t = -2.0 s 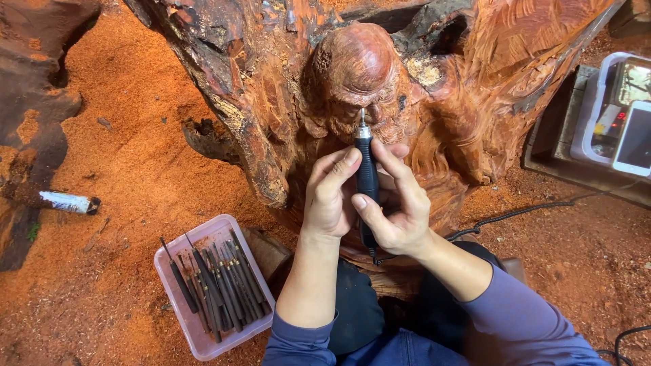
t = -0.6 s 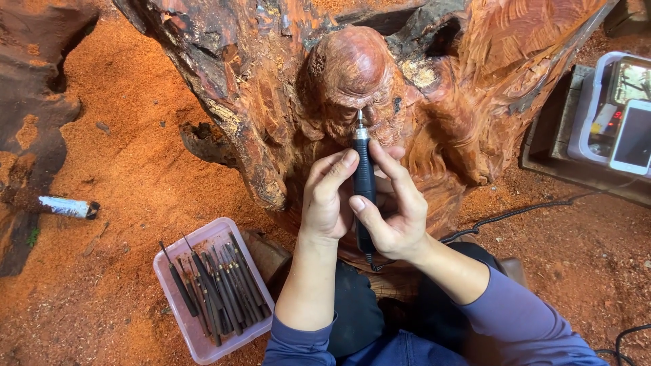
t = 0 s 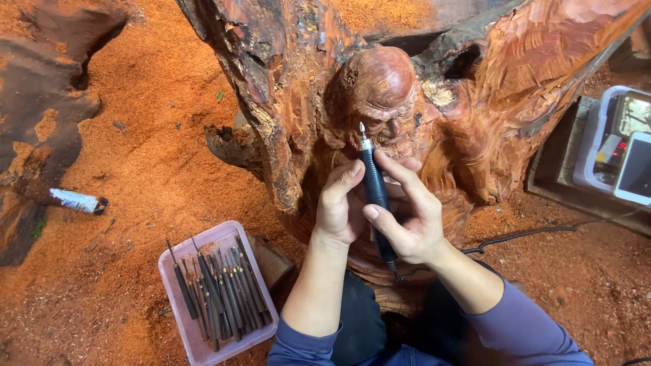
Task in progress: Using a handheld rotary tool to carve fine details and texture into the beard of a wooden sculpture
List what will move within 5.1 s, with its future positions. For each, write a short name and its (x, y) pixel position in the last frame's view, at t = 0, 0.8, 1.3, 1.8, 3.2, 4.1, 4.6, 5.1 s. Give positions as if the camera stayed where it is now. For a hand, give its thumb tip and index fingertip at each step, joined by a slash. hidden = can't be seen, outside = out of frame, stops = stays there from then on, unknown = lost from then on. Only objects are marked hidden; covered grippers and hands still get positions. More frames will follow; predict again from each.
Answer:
black handheld rotary carving tool: (377, 200) (403, 228) (399, 216) (393, 212) (431, 238) (421, 203) (411, 216) (396, 216)
left hand: (362, 161)/(376, 169) (368, 186)/(391, 177) (361, 174)/(392, 168) (371, 173)/(399, 172) (402, 181)/(428, 186) (387, 156)/(420, 147) (382, 175)/(392, 186) (371, 160)/(379, 178)
right hand: (370, 214)/(379, 156) (406, 235)/(392, 192) (372, 229)/(373, 189) (367, 228)/(368, 194) (389, 221)/(403, 189) (387, 180)/(392, 144) (376, 211)/(387, 168) (363, 201)/(372, 159)

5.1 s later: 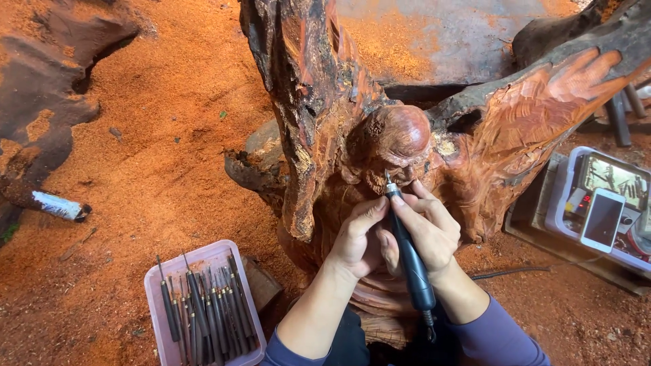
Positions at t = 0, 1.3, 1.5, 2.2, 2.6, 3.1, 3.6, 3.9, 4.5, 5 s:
left hand: (387, 199)/(394, 217) (372, 199)/(391, 202) (373, 198)/(391, 200) (376, 195)/(386, 206) (379, 197)/(385, 209) (382, 196)/(387, 208) stops
right hand: (379, 237)/(389, 200) (389, 227)/(393, 196) (381, 228)/(387, 197) (373, 222)/(383, 196) (376, 222)/(386, 196) stops

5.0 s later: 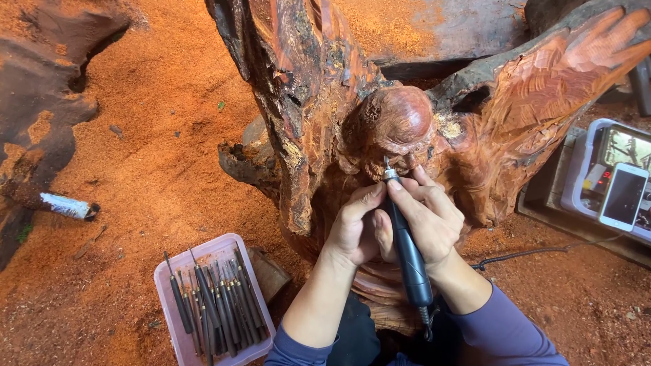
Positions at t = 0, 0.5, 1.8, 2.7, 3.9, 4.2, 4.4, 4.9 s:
left hand: (383, 186)/(387, 200) (382, 187)/(388, 201) (387, 188)/(392, 202) (387, 189)/(396, 202) (386, 187)/(395, 201) (390, 188)/(401, 201) stops
right hand: (377, 213)/(387, 184) (376, 213)/(388, 185) (382, 216)/(393, 186) (383, 215)/(394, 185) (380, 217)/(392, 188) (385, 217)/(395, 188) (391, 219)/(401, 191) (380, 218)/(392, 193)

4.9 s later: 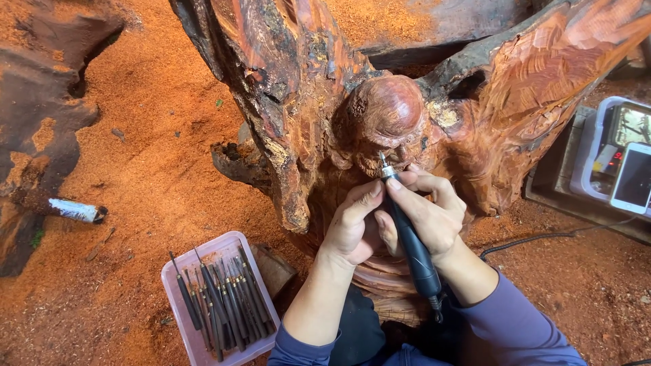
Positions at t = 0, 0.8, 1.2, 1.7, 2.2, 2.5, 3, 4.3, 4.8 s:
black handheld rotary carving tool: (411, 240) (412, 240) (413, 240) (412, 241) (413, 240) (419, 243) (480, 262) (461, 199) (465, 197)
left hand: (382, 185)/(396, 198) (384, 184)/(399, 196) (386, 183)/(400, 198) (384, 185)/(396, 197) (386, 184)/(401, 194) (389, 188)/(405, 195) (452, 220)/(470, 204) (422, 166)/(432, 153) (426, 166)/(434, 152)
right hand: (374, 215)/(386, 188) (376, 217)/(385, 187) (381, 216)/(388, 183) (377, 218)/(386, 186) (379, 211)/(388, 182) (389, 215)/(397, 184) (435, 258)/(440, 212) (428, 201)/(428, 162) (432, 196)/(432, 157)

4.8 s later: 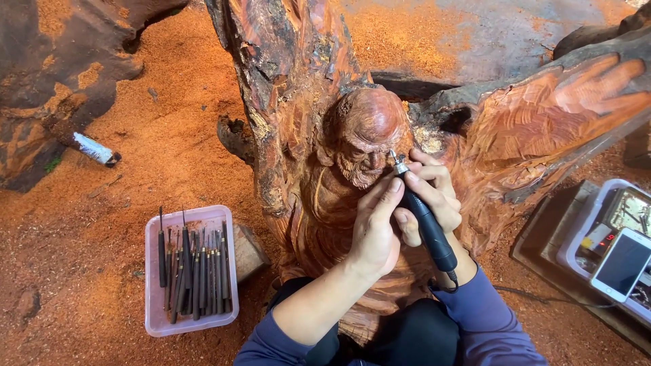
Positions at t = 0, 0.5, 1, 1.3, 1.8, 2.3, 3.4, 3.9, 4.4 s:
black handheld rotary carving tool: (427, 220) (435, 228) (468, 221) (458, 224) (455, 221) (457, 221) (477, 228) (560, 258) (568, 293)
left hand: (399, 182)/(412, 172) (404, 183)/(415, 179) (412, 187)/(424, 189) (406, 186)/(419, 188) (402, 183)/(417, 188) (404, 183)/(419, 187) (422, 194)/(438, 197) unknown
right hand: (395, 209)/(405, 173) (406, 215)/(415, 178) (420, 195)/(419, 168) (416, 190)/(416, 167) (410, 187)/(411, 164) (413, 186)/(413, 164) (447, 196)/(447, 171) (554, 247)/(561, 218) (550, 260)/(558, 232)

